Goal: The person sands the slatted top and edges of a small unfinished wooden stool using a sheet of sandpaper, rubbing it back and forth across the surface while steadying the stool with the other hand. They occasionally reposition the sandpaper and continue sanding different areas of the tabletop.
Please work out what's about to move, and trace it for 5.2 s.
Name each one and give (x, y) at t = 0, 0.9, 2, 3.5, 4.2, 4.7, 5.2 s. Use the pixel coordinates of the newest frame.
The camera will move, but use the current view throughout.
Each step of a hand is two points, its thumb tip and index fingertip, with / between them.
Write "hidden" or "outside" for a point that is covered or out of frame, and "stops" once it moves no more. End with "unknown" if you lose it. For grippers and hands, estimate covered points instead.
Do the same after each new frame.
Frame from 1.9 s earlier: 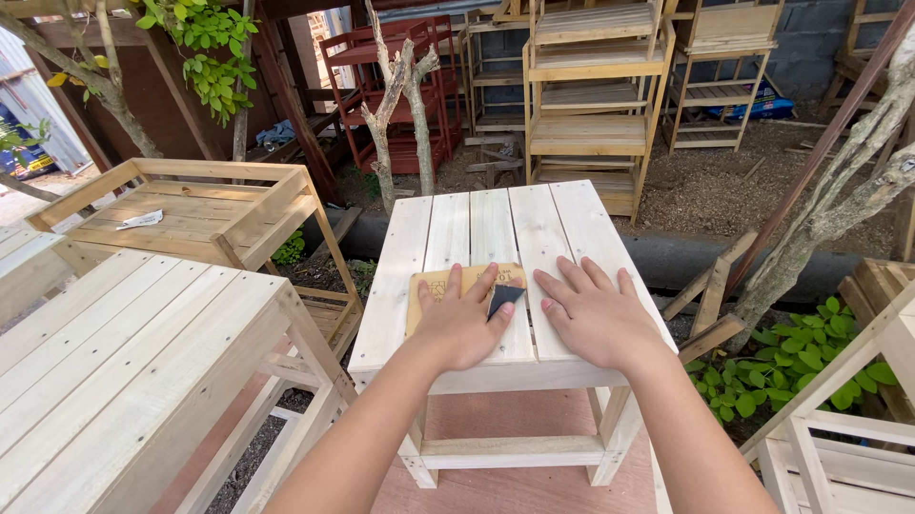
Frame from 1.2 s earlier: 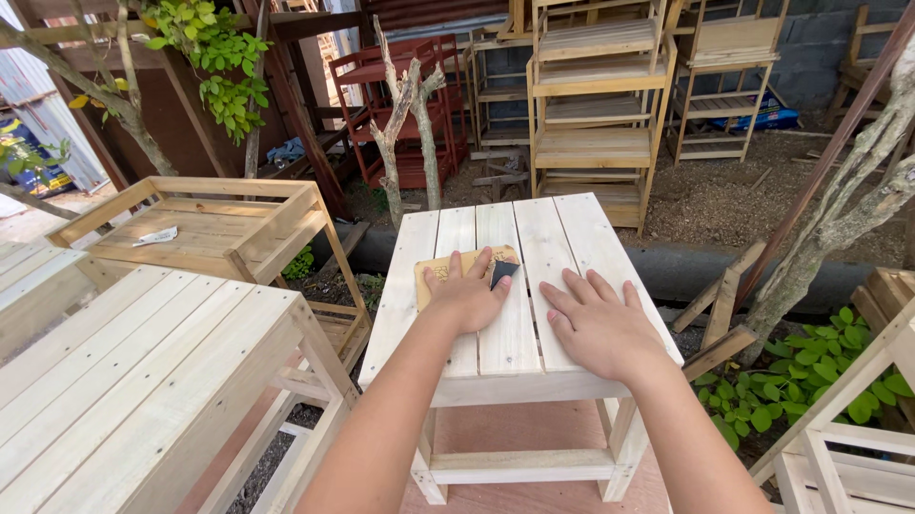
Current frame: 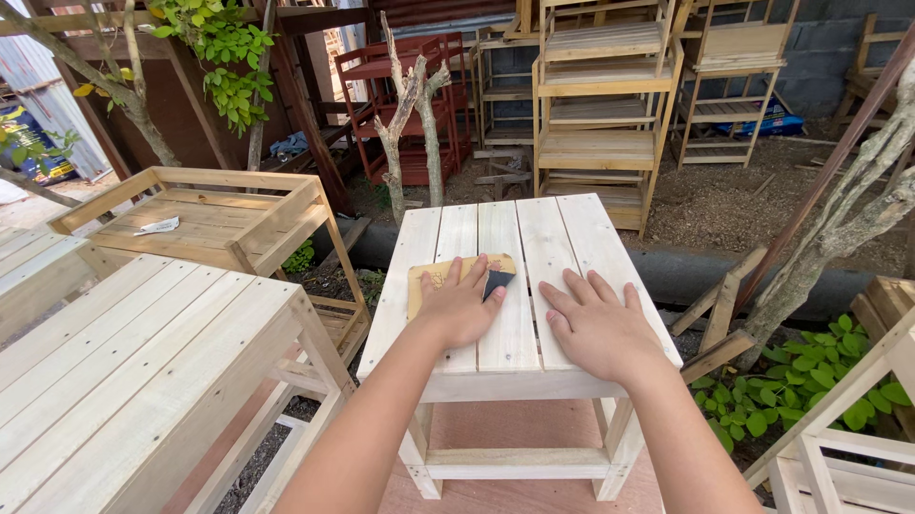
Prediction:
tan sandpaper sheet: (460, 287) (455, 320) (478, 271) (412, 333) (402, 350) (446, 317) (462, 283)
left hand: (503, 290)/(492, 263) (500, 330)/(502, 302) (523, 269)/(516, 254) (453, 339)/(446, 322) (444, 367)/(452, 331) (493, 329)/(492, 298) (516, 285)/(510, 261)

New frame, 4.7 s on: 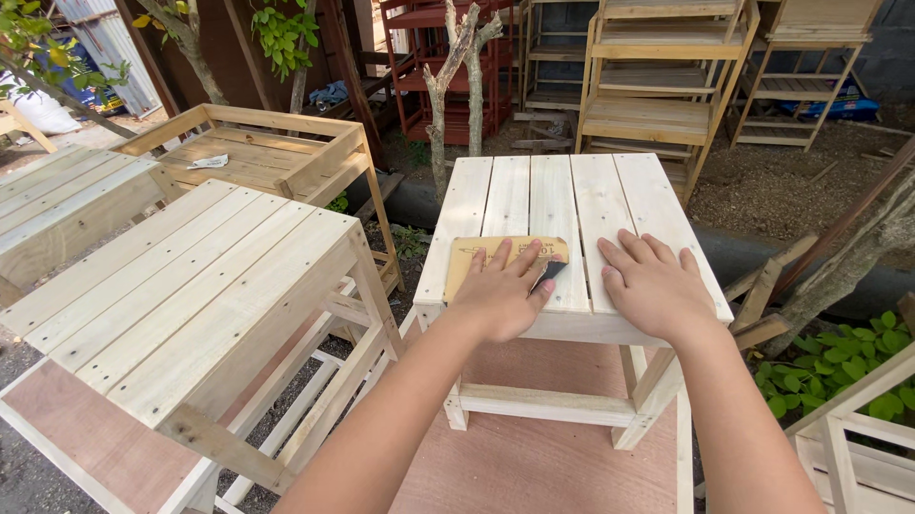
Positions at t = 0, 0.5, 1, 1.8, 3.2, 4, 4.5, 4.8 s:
tan sandpaper sheet: (505, 267) (523, 235) (599, 270) (661, 314) (535, 271) (619, 312) (605, 306) (605, 308)
left hand: (552, 281)/(550, 252) (579, 241)/(571, 218) (581, 280)/(575, 276) (509, 310)/(518, 277) (452, 242)/(444, 217) (457, 251)/(457, 237) (574, 321)/(584, 305) (563, 315)/(578, 314)
right hand: (610, 272)/(604, 240) (606, 280)/(607, 239) (625, 293)/(631, 282) (643, 358)/(601, 299) (471, 283)/(474, 254) (623, 400)/(557, 303) (587, 356)/(589, 280) (564, 349)/(564, 289)

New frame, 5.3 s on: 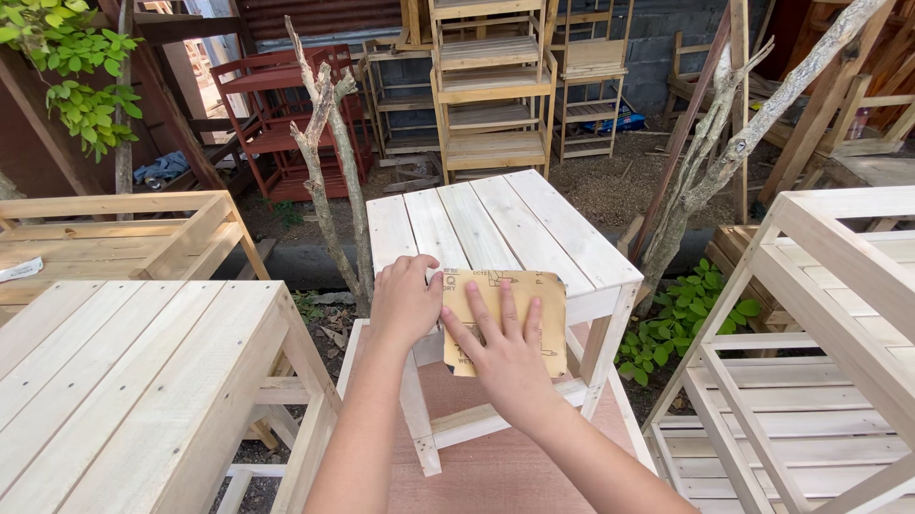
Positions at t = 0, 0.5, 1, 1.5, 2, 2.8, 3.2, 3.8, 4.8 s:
tan sandpaper sheet: (503, 323) (557, 299) (562, 296) (625, 288) (572, 312) (603, 307) (600, 301) (593, 293) (485, 328)
left hand: (443, 275)/(433, 264) (434, 276)/(432, 278) (439, 283)/(435, 283) (443, 279)/(427, 262) (441, 278)/(427, 263) (454, 285)/(435, 260) (454, 282)/(435, 259) (447, 275)/(431, 255) (413, 275)/(414, 262)
right hand: (494, 340)/(451, 299) (508, 343)/(461, 303) (557, 322)/(517, 267) (587, 310)/(590, 245) (562, 309)/(546, 251) (587, 325)/(566, 259) (575, 326)/(550, 263) (576, 319)/(560, 266) (493, 360)/(452, 314)

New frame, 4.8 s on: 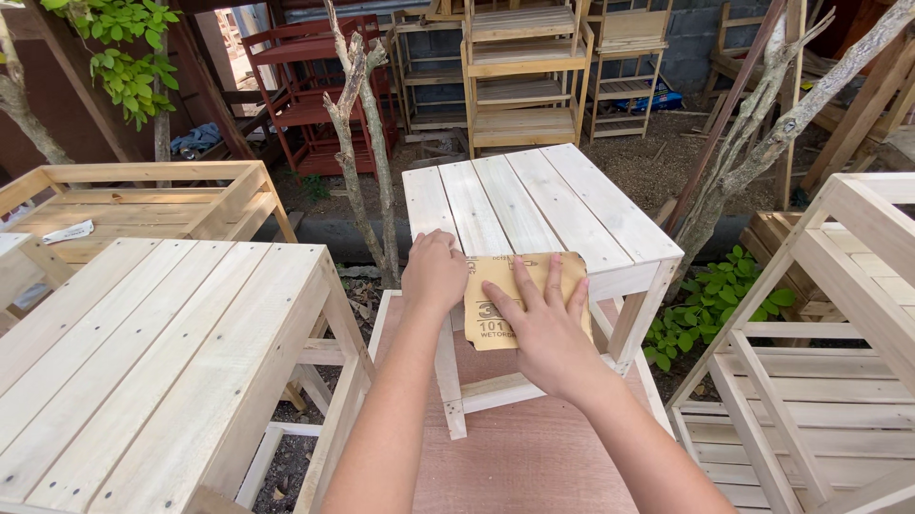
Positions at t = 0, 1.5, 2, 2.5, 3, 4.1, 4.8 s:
tan sandpaper sheet: (525, 300) (560, 282) (562, 278) (568, 277) (572, 272) (665, 261) (585, 280)
left hand: (455, 244)/(455, 231) (470, 249)/(453, 228) (465, 255)/(452, 230) (475, 241)/(449, 223) stops
right hand: (532, 331)/(492, 284) (536, 285)/(497, 251) (539, 285)/(514, 243) (546, 288)/(517, 250) (546, 285)/(527, 238) (630, 275)/(617, 223) (555, 285)/(548, 235)

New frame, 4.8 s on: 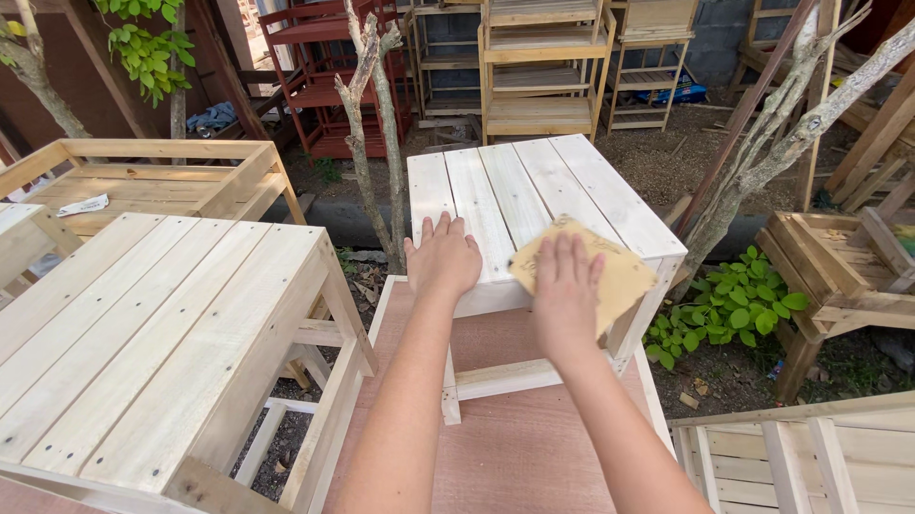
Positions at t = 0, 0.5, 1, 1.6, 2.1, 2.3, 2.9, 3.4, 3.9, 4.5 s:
tan sandpaper sheet: (582, 274) (552, 282) (560, 278) (545, 275) (537, 281) (689, 256) (694, 261) (699, 258) (681, 257) (657, 263)
right hand: (551, 278)/(547, 227) (526, 286)/(507, 248) (537, 293)/(517, 245) (518, 285)/(510, 244) (512, 292)/(502, 249) (652, 270)/(649, 215) (651, 269)/(654, 212) (664, 270)/(666, 218) (642, 265)/(641, 215) (625, 268)/(622, 215)

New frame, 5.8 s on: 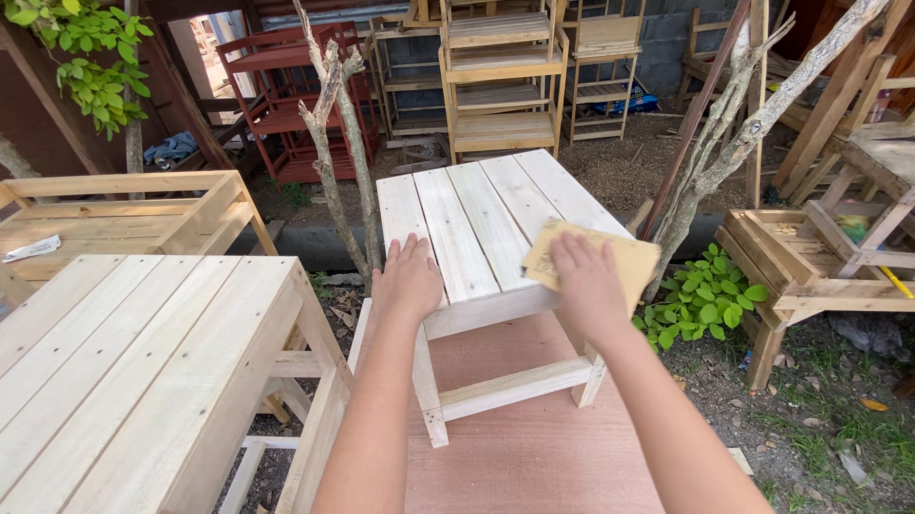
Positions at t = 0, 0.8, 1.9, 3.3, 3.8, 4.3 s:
tan sandpaper sheet: (592, 267) (519, 292) (534, 275) (514, 247) (515, 274) (519, 269)
right hand: (580, 275)/(552, 232) (503, 302)/(488, 257) (546, 309)/(494, 269) (470, 258)/(470, 228) (473, 291)/(478, 260) (479, 279)/(492, 248)

